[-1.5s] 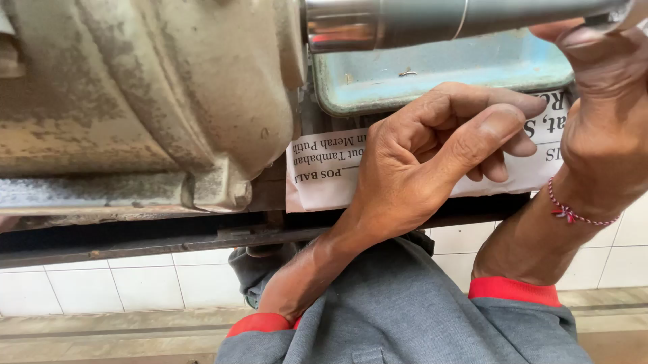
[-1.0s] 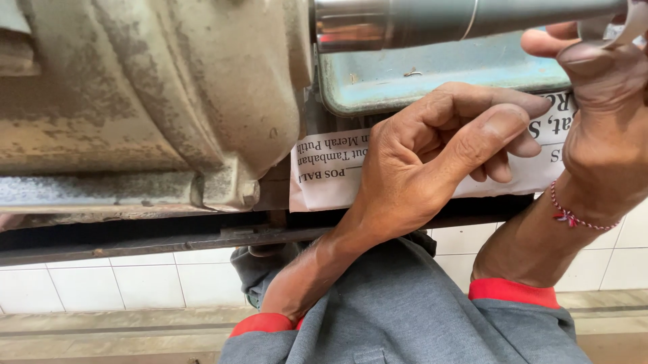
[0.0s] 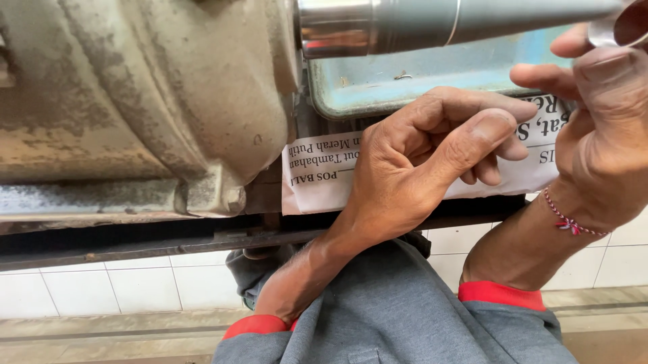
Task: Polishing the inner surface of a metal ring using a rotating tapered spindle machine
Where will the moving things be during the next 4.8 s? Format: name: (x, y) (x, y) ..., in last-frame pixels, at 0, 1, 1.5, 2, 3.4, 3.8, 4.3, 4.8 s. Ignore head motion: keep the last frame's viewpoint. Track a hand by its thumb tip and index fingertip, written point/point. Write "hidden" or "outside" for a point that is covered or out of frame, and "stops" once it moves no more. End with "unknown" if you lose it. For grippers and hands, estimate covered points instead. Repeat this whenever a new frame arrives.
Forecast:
silver metal ring: (619, 24) (611, 28) (608, 32) (609, 27) (626, 16) (617, 17) (604, 20) (604, 28)
left hand: (497, 123)/(525, 114) (497, 127)/(524, 115) (497, 127)/(524, 115) (497, 126)/(526, 113) (506, 123)/(533, 114) (501, 122)/(529, 113) (503, 123)/(528, 114) (509, 117)/(541, 85)
right hand: (610, 46)/(591, 54) (592, 45)/(571, 63) (589, 54)/(550, 61) (593, 35)/(542, 46) (592, 22)/(608, 26) (588, 21)/(571, 45) (582, 33)/(561, 49) (587, 46)/(549, 63)

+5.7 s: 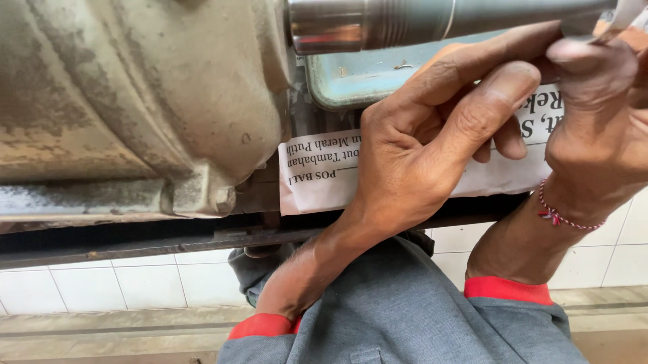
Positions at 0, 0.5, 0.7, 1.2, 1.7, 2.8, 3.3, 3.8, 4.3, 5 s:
silver metal ring: (599, 20) (606, 15) (602, 17) (603, 22) (606, 19) (585, 23) (606, 0) outside (646, 32) (624, 24)
left hand: (519, 83)/(540, 35) (545, 100)/(554, 26) (546, 106)/(554, 30) (545, 105)/(559, 34) (552, 110)/(559, 30) (539, 111)/(558, 35) (541, 102)/(561, 28) (550, 87)/(592, 38) (569, 100)/(613, 37) (553, 99)/(574, 27)
right hand: (593, 35)/(573, 51) (589, 57)/(569, 36) (592, 56)/(585, 43) (592, 55)/(581, 48) (602, 44)/(584, 44) (579, 43)/(581, 11) (593, 31)/(573, 44) (647, 23)/outside (624, 41)/outside (597, 43)/(646, 4)

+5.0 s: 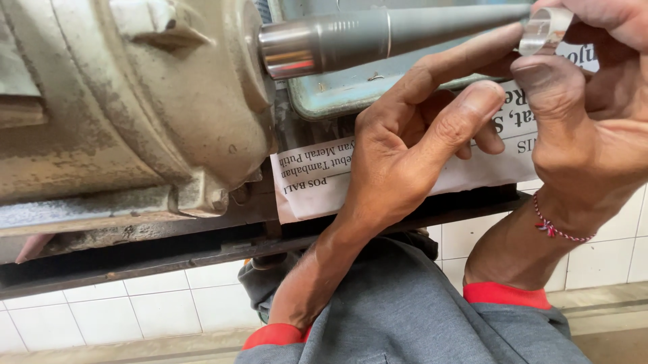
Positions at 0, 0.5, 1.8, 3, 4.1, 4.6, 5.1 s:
silver metal ring: (545, 31) (524, 13) (520, 25) outside (534, 17) (518, 20) (517, 22)
left hand: (491, 99)/(504, 37) (468, 96)/(479, 38) (449, 96)/(477, 54) (449, 76)/(472, 49) (468, 93)/(490, 31) (450, 95)/(476, 35) (445, 97)/(473, 38)
right hand: (530, 48)/(565, 12) (514, 27)/outside (526, 30)/(531, 1) (560, 4)/outside (517, 28)/outside (506, 31)/outside (518, 30)/outside

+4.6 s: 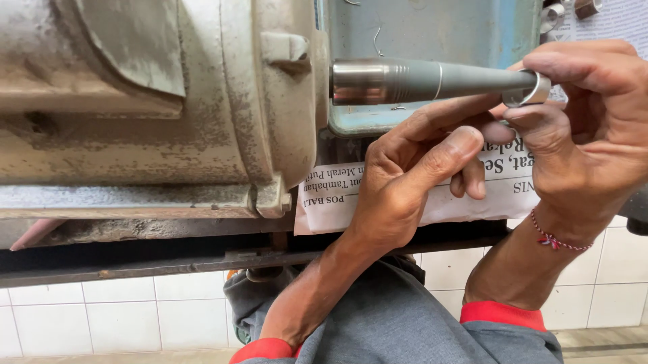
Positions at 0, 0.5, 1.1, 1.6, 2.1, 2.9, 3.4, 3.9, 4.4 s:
silver metal ring: (528, 89) (527, 90) (512, 91) (516, 88) (587, 79) (526, 133) (514, 131) (508, 141) (510, 145)
left hand: (469, 141)/(492, 95) (467, 142)/(489, 97) (467, 148)/(484, 99) (470, 146)/(489, 100) (476, 144)/(500, 108) (500, 167)/(496, 124) (480, 150)/(493, 111) (484, 150)/(502, 136) (477, 150)/(497, 149)
right hand: (516, 95)/(549, 62) (525, 95)/(541, 62) (504, 99)/(536, 65) (512, 94)/(532, 63) (589, 89)/(586, 54) (568, 134)/(546, 111) (545, 139)/(537, 127) (536, 152)/(533, 118) (498, 151)/(529, 118)

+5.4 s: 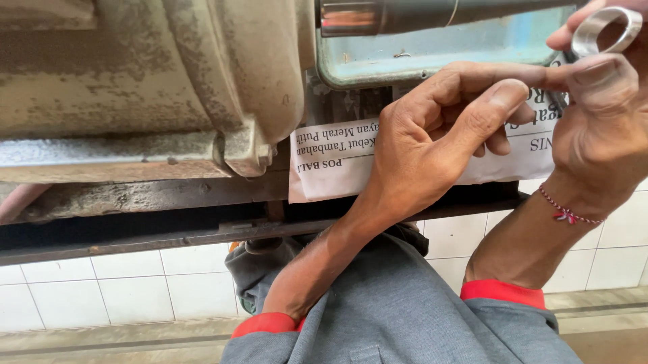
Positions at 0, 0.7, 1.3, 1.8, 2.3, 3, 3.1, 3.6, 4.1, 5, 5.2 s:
silver metal ring: (605, 33) (583, 8) (565, 7) (569, 5) (566, 5) (558, 8) (558, 8) (556, 10) (571, 9) (629, 23) (620, 17)
left hand: (512, 92)/(537, 78) (511, 90)/(533, 70) (507, 90)/(522, 29) (513, 106)/(520, 23) (509, 110)/(517, 25) (504, 108)/(513, 36) (505, 108)/(517, 41) (505, 111)/(516, 46) (504, 104)/(523, 44) (501, 91)/(530, 66) (501, 90)/(532, 68)
right hand: (602, 50)/(604, 20) (564, 23)/(533, 50) (555, 27)/(558, 27) (550, 17)/(533, 10) (551, 21)/(538, 18) (551, 24)/(534, 34) (553, 28)/(526, 31) (553, 34)/(531, 39) (563, 29)/(528, 23) (639, 33)/(624, 13) (609, 32)/(605, 20)

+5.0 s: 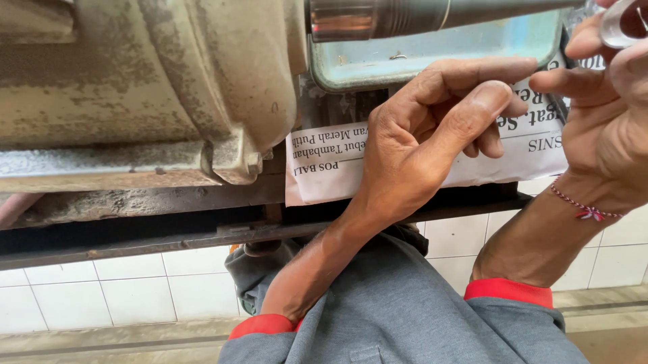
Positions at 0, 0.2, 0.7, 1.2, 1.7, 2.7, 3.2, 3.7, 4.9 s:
silver metal ring: (625, 23) (615, 18) (566, 15) (554, 16) (550, 17) (555, 18) (562, 14) (603, 12) (578, 16)
left hand: (494, 95)/(524, 70) (493, 94)/(525, 71) (490, 93)/(518, 69) (486, 98)/(513, 73) (484, 99)/(507, 78) (488, 99)/(511, 82) (485, 98)/(512, 74) stops
right hand: (635, 34)/(620, 14) (605, 33)/(601, 21) (543, 37)/(527, 38) (538, 33)/(509, 53) (537, 30)/(513, 64) (548, 51)/(516, 52) (547, 28)/(521, 53) (583, 47)/(562, 24) (561, 30)/(529, 45)

